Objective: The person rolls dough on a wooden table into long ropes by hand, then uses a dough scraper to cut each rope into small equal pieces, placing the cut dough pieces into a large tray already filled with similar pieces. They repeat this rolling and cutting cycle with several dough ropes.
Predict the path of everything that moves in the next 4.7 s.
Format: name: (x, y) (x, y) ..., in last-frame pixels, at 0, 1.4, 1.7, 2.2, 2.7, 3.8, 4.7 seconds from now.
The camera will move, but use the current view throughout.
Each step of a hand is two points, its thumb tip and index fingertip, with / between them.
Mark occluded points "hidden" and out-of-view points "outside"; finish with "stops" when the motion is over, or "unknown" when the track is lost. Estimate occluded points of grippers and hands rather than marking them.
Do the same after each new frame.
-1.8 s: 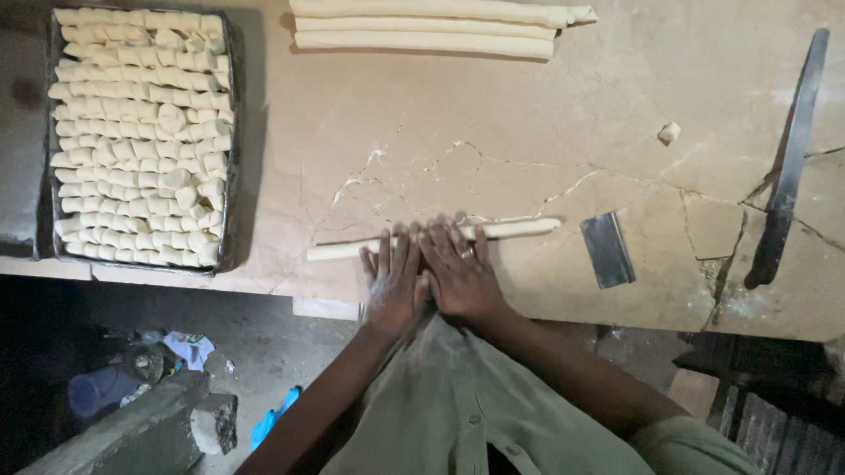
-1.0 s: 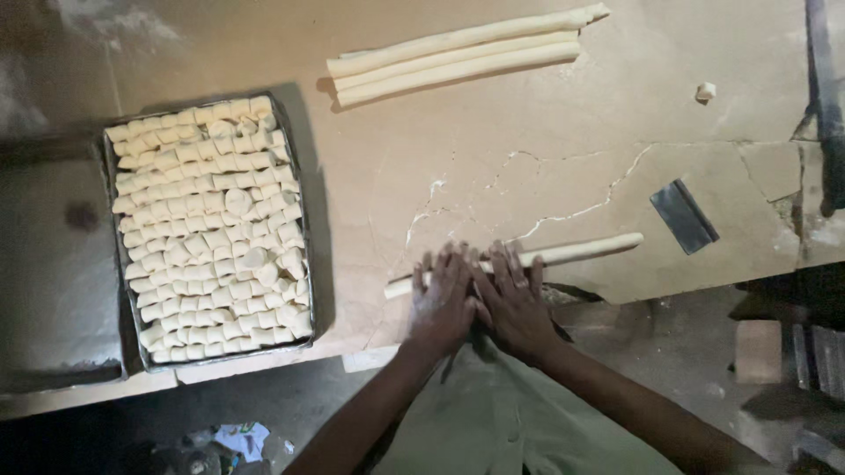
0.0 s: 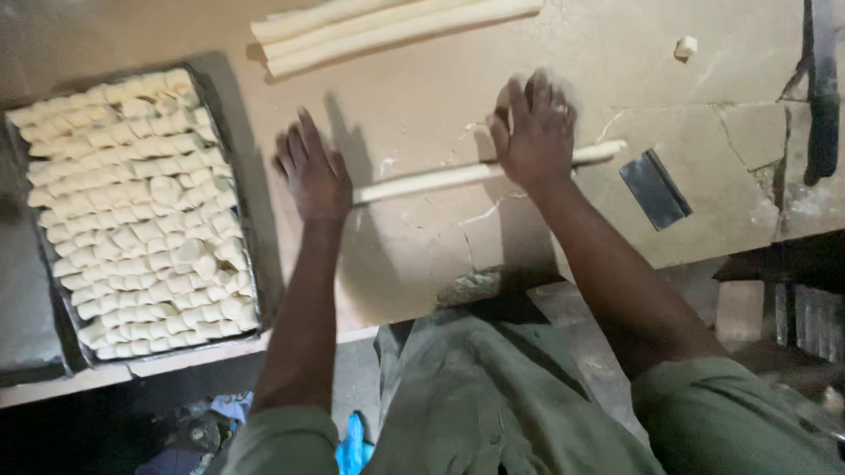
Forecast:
long dough rope: (469, 174) (444, 237) (437, 238) (449, 236) (453, 234) (460, 231) (468, 227)
metal dough scraper: (655, 189) (364, 260) (368, 236) (406, 224) (459, 214) (529, 219) (624, 200)
left hand: (337, 151)/(300, 112) (336, 267)/(329, 247) (344, 262)/(336, 235) (377, 251)/(375, 226) (417, 247)/(416, 213) (506, 236)/(503, 202) (575, 222)/(564, 197)
right hand: (491, 120)/(515, 78) (380, 285)/(374, 248) (377, 264)/(371, 222) (415, 256)/(414, 215) (463, 243)/(462, 207) (539, 235)/(548, 202) (609, 222)/(619, 189)

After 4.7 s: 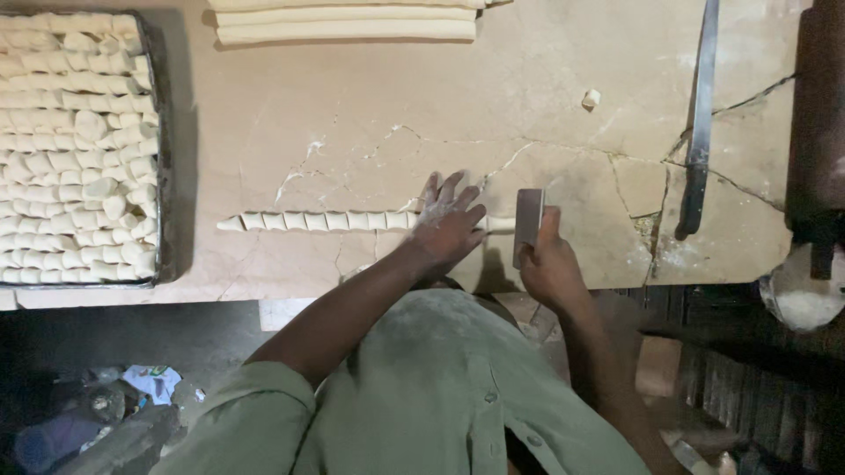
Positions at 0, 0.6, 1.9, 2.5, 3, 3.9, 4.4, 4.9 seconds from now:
long dough rope: (380, 220) (382, 221) (382, 221) (358, 222) (198, 166) hidden hidden hidden
metal dough scraper: (528, 226) (563, 200) (557, 223) stops
small round dough piece: (591, 99) (591, 99) (578, 97) (430, 141) (430, 141) (430, 141) (430, 141) (356, 139)
short segment of dough pieces: hidden hidden hidden (474, 225) (466, 225) (466, 225) (448, 221) (40, 163)
left hand: (485, 238)/(482, 214) (547, 222)/(547, 209) (465, 131)/(470, 98) (302, 250)/(290, 206) (204, 181)/(198, 151) (197, 162)/(166, 116) (477, 248)/(484, 217) (91, 179)/(60, 144)
right hand: (515, 244)/(529, 216) (557, 213)/(566, 201) (560, 141)/(570, 103) (387, 236)/(386, 197) (252, 192)/(253, 169) (263, 202)/(267, 174) (479, 251)/(487, 221) (364, 145)/(361, 122)

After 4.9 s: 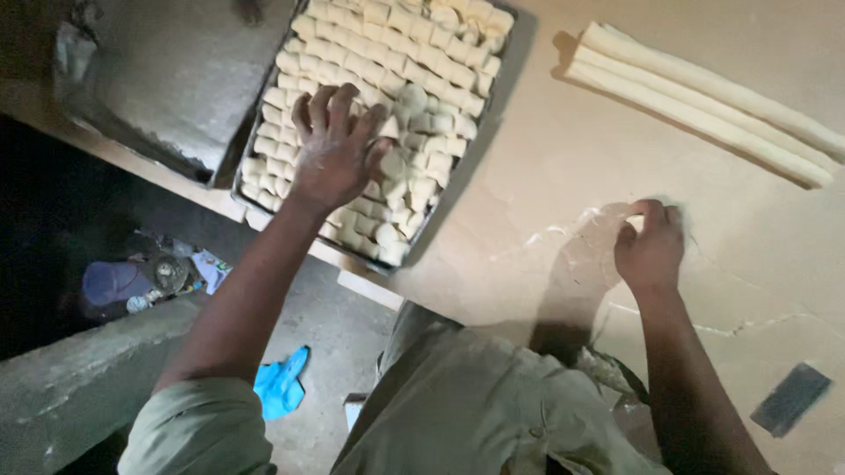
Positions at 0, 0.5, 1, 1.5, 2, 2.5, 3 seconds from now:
long dough rope: (697, 128) (700, 120) (664, 198) (593, 307) (611, 276) (625, 275) (583, 339)
left hand: (384, 145)/(379, 102) (419, 101)/(423, 59) (617, 140)/(630, 82) (595, 361)/(615, 322) (609, 269)/(625, 221) (592, 236)/(620, 195) (488, 343)/(509, 305)
right hand: (627, 222)/(639, 200) (617, 82)/(680, 50) (649, 295)/(678, 277) (653, 356)/(687, 326) (714, 286)/(738, 255) (672, 248)/(722, 224) (649, 407)/(678, 384)

